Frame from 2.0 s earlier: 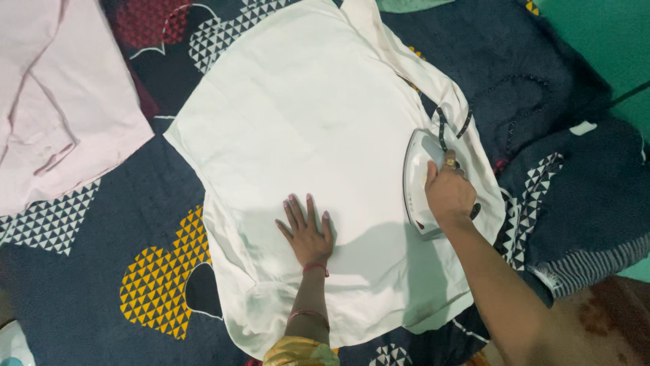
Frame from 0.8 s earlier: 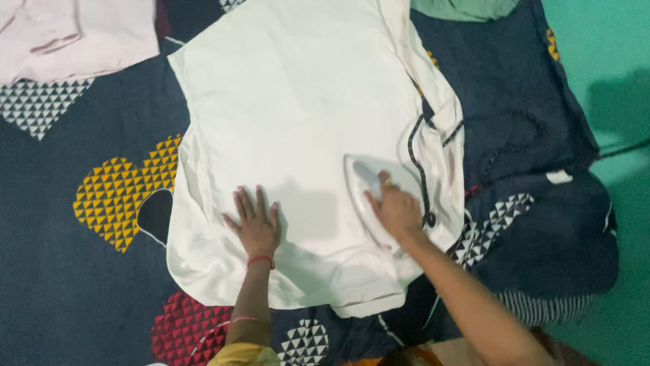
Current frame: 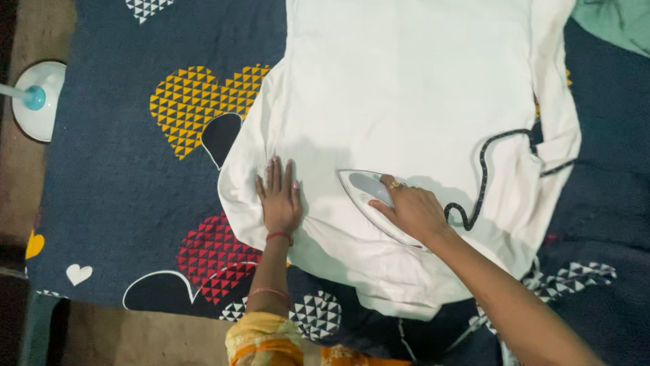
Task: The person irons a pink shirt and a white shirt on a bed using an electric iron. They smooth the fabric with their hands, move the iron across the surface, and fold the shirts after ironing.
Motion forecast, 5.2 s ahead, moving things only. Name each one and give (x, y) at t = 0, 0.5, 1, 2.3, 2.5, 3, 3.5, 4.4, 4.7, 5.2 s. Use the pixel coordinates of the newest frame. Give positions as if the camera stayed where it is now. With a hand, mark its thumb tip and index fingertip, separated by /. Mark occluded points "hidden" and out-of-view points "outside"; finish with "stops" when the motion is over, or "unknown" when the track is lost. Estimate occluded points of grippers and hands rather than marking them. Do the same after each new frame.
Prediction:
white and grey electric iron: (386, 206) (361, 194) (354, 195) (401, 201) (371, 205) (443, 209) (424, 200) (471, 171) (479, 170) (483, 168)
left hand: (294, 185)/(288, 162) (283, 203)/(256, 199) (273, 203)/(261, 199) (266, 204)/(261, 182) (272, 204)/(268, 179) (278, 203)/(274, 181) (323, 179)/(281, 169) (372, 176)/(345, 156) (370, 180)/(343, 158) (420, 147)/(421, 120)
right hand: (371, 202)/(383, 178) (353, 195)/(355, 171) (343, 207)/(352, 180) (391, 224)/(400, 195) (357, 224)/(368, 196) (426, 221)/(442, 196) (419, 191)/(435, 174) (477, 156)/(503, 146) (488, 154)/(517, 144) (495, 146)/(519, 140)

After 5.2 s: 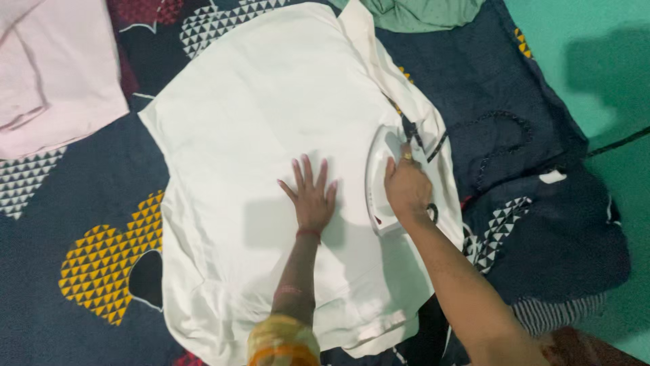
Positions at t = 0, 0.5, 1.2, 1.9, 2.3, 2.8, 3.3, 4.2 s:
white and grey electric iron: (392, 181) (367, 155) (345, 117) (336, 52) (340, 58) (332, 44) (301, 25) (272, 53)
left hand: (334, 184)/(323, 161) (340, 165)/(326, 143) (337, 164)/(322, 142) (298, 98)/(281, 80) (298, 94)/(280, 77) (300, 99)/(281, 83) (300, 99)/(281, 82) (249, 104)/(230, 86)
right hand: (391, 160)/(408, 145) (356, 144)/(369, 125) (332, 102)/(343, 83) (326, 31)/(337, 12) (332, 38)/(345, 21) (321, 25)/(335, 4) (287, 1)/outside (257, 36)/(263, 16)

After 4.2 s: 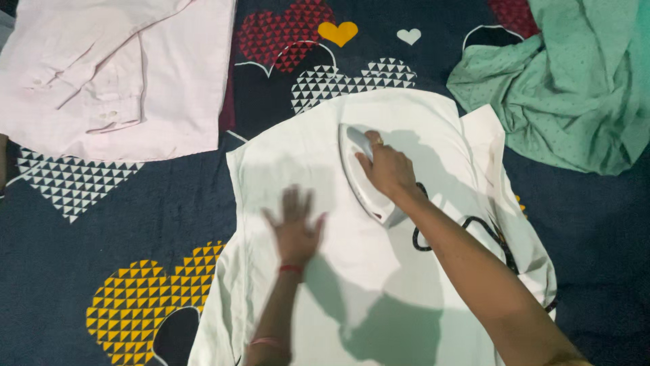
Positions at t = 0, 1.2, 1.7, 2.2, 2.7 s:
white and grey electric iron: (370, 174) (307, 189) (276, 177) (265, 200) (268, 215)
left hand: (323, 215)/(309, 190) (262, 221)/(247, 204) (259, 222)/(247, 205) (253, 238)/(239, 216) (251, 237)/(241, 218)
right hand: (360, 154)/(371, 134) (291, 170)/(301, 148) (258, 160)/(270, 140) (244, 180)/(256, 160) (250, 196)/(258, 174)

